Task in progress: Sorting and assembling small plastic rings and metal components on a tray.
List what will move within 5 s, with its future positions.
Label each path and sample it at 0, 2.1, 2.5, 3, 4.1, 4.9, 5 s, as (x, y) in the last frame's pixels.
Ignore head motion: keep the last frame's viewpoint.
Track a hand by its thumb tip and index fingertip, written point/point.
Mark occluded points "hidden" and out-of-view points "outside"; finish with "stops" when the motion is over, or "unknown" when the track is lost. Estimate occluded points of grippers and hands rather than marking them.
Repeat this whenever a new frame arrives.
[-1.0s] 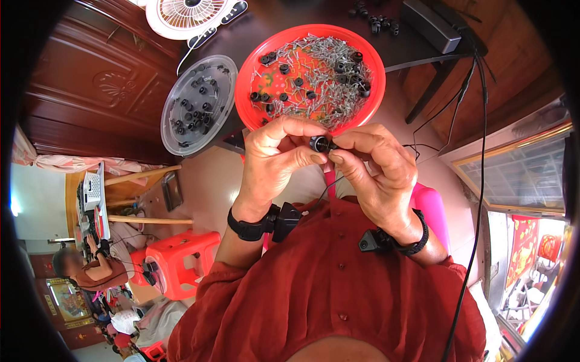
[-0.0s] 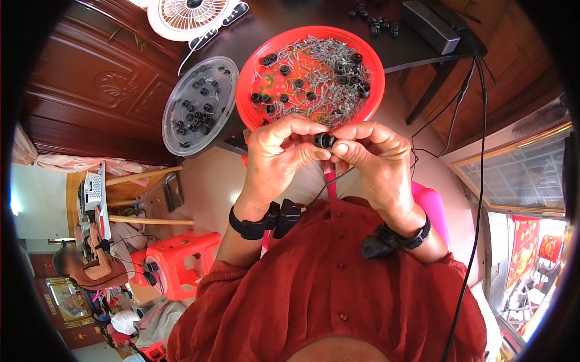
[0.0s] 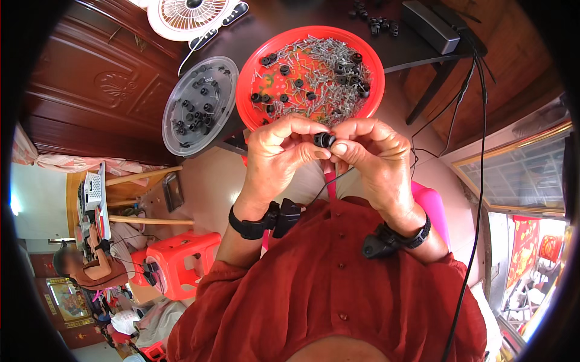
black plastic ring: (323, 140) (325, 143) (326, 146) (325, 151) (346, 167) (321, 168) hidden
left hand: (325, 150)/(323, 130) (327, 149)/(328, 128) (331, 156)/(330, 129) (333, 165)/(332, 135) (346, 182)/(351, 151) (326, 175)/(321, 168) (309, 164)/(309, 166)
right hand: (338, 145)/(335, 134) (340, 149)/(339, 138) (341, 147)/(341, 141) (335, 150)/(338, 139) (357, 163)/(335, 159) (383, 153)/(360, 161) (391, 154)/(367, 159)

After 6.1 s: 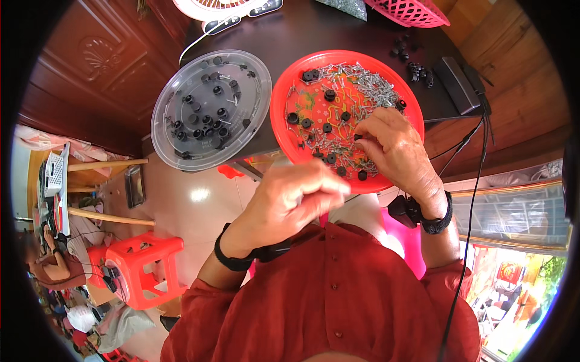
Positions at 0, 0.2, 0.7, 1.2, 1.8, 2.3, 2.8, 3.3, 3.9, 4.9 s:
small black plastic cap: (359, 138) (366, 132) (380, 132) (381, 136) (380, 135) (388, 140) (384, 141) (379, 143) stops
small metal pin: hidden hidden hidden hidden (375, 129) (388, 135) (393, 144) (386, 147) (386, 151) (388, 152)
left hand: (340, 200)/(344, 190) (345, 158)/(347, 145) (342, 141)/(341, 135) (349, 125)/(355, 118) (376, 122)/(371, 128) (386, 131)/(383, 136) (386, 149)/(387, 129) (375, 140)/(380, 129) (376, 137)/(383, 131) (370, 140)/(381, 131)
right hand: (367, 141)/(367, 132) (374, 134)/(375, 126) (385, 135)/(386, 125) (388, 139)/(385, 127) (385, 142)/(390, 134) (392, 148)/(394, 135) (399, 150)/(401, 145) (392, 158)/(397, 153) (390, 156)/(399, 152) (392, 158)/(403, 156)

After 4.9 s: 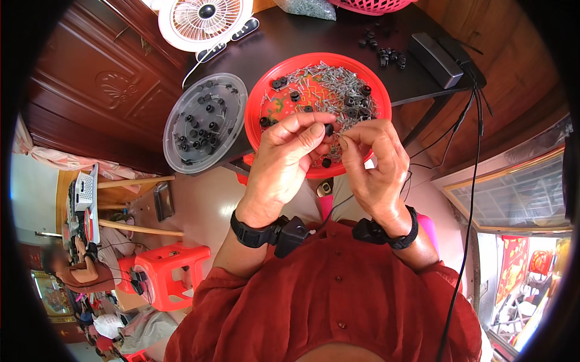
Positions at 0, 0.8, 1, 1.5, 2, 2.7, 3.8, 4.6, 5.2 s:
small black plastic cap: (328, 130) (339, 133) (349, 137) (381, 125) (366, 135) (330, 155) (330, 152) (346, 151) (328, 160)
small metal pin: (337, 135) (343, 129) (352, 132) (376, 121) hidden hidden hidden hidden hidden
black plastic ring: (308, 110) (308, 110) (308, 110) (308, 110) (305, 108) (302, 107) hidden (327, 147) (320, 158)
left hand: (316, 127)/(329, 117) (326, 134)/(332, 123) (340, 139)/(339, 133) (303, 112)/(301, 96) (300, 116)/(304, 106) (294, 103)/(299, 98) (340, 108)/(345, 99) (322, 155)/(326, 135) (308, 161)/(312, 141)
right hand: (345, 140)/(350, 135) (340, 147)/(346, 133) (351, 145)/(353, 133) (382, 131)/(381, 117) (368, 141)/(371, 130) (336, 156)/(338, 149) (338, 154)/(338, 147) (347, 160)/(349, 147) (332, 168)/(334, 156)

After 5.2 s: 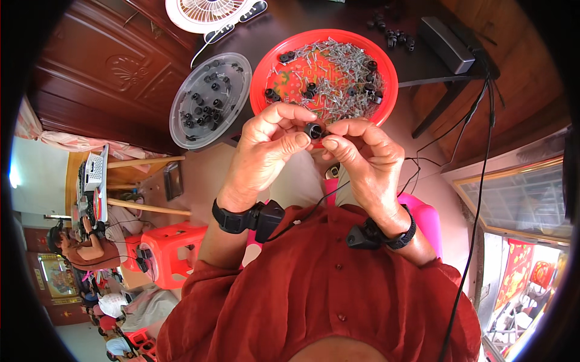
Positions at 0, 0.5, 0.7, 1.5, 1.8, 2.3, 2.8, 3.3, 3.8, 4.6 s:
black plastic ring: (314, 131) (315, 134) (318, 134) (321, 130) (319, 130) (321, 131) (319, 139) (317, 147) (323, 153) (323, 158)
left hand: (305, 136)/(309, 116) (308, 140)/(308, 121) (311, 140)/(312, 121) (315, 136)/(314, 118) (313, 136)/(312, 119) (312, 136)/(318, 118) (312, 142)/(321, 123) (315, 151)/(317, 134) (321, 157)/(323, 139) (321, 165)/(318, 138)
right hand: (329, 143)/(331, 131) (328, 142)/(327, 134) (332, 141)/(329, 128) (342, 129)/(336, 130) (341, 130)/(334, 134) (338, 131)/(336, 132) (329, 140)/(330, 138) (328, 147)/(321, 125) (335, 151)/(322, 121) (340, 162)/(328, 134)

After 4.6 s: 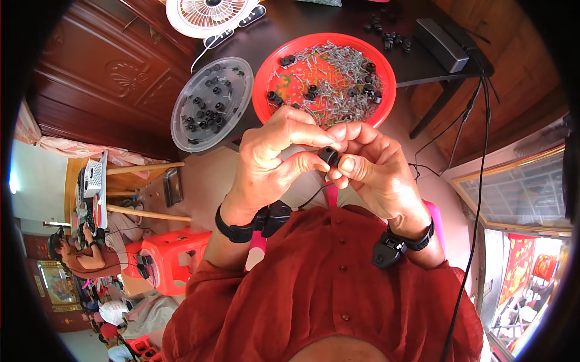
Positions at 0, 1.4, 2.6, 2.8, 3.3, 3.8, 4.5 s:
left hand: (327, 163)/(325, 137) (331, 168)/(329, 149) (333, 165)/(328, 137) (330, 165)/(328, 142) (330, 164)/(330, 144) (323, 157)/(321, 138) (326, 160)/(326, 142)
right hand: (346, 159)/(334, 133) (344, 165)/(328, 137) (345, 164)/(348, 148) (345, 164)/(345, 150) (341, 159)/(341, 152) (350, 150)/(341, 141) (339, 160)/(338, 147)

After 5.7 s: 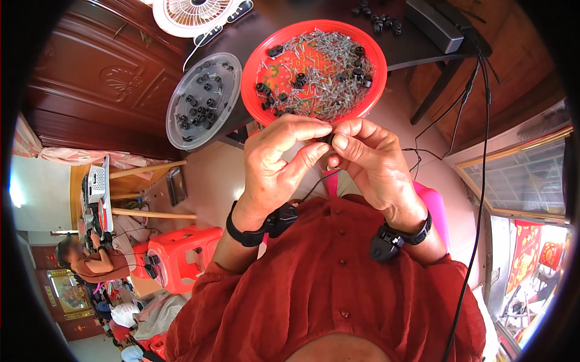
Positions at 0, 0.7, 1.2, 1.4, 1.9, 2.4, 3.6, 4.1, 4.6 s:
black plastic ring: (326, 138) (324, 136) (325, 140) (326, 142) (324, 149) (296, 142) hidden hidden hidden
small black plastic cap: hidden hidden hidden hidden hidden hidden (354, 79) (347, 65) (353, 65)
left hand: (323, 145)/(324, 128) (323, 142)/(318, 115) (323, 145)/(319, 124) (323, 146)/(318, 128) (324, 151)/(313, 132) (292, 140)/(292, 138) (310, 99)/(308, 82) (317, 105)/(313, 98) (320, 84)/(314, 85)
right hand: (344, 138)/(337, 132) (345, 138)/(338, 135) (339, 138)/(336, 130) (340, 138)/(334, 127) (345, 149)/(336, 137) (383, 133)/(370, 133) (345, 84)/(346, 75) (351, 66)/(344, 58) (365, 62)/(354, 58)

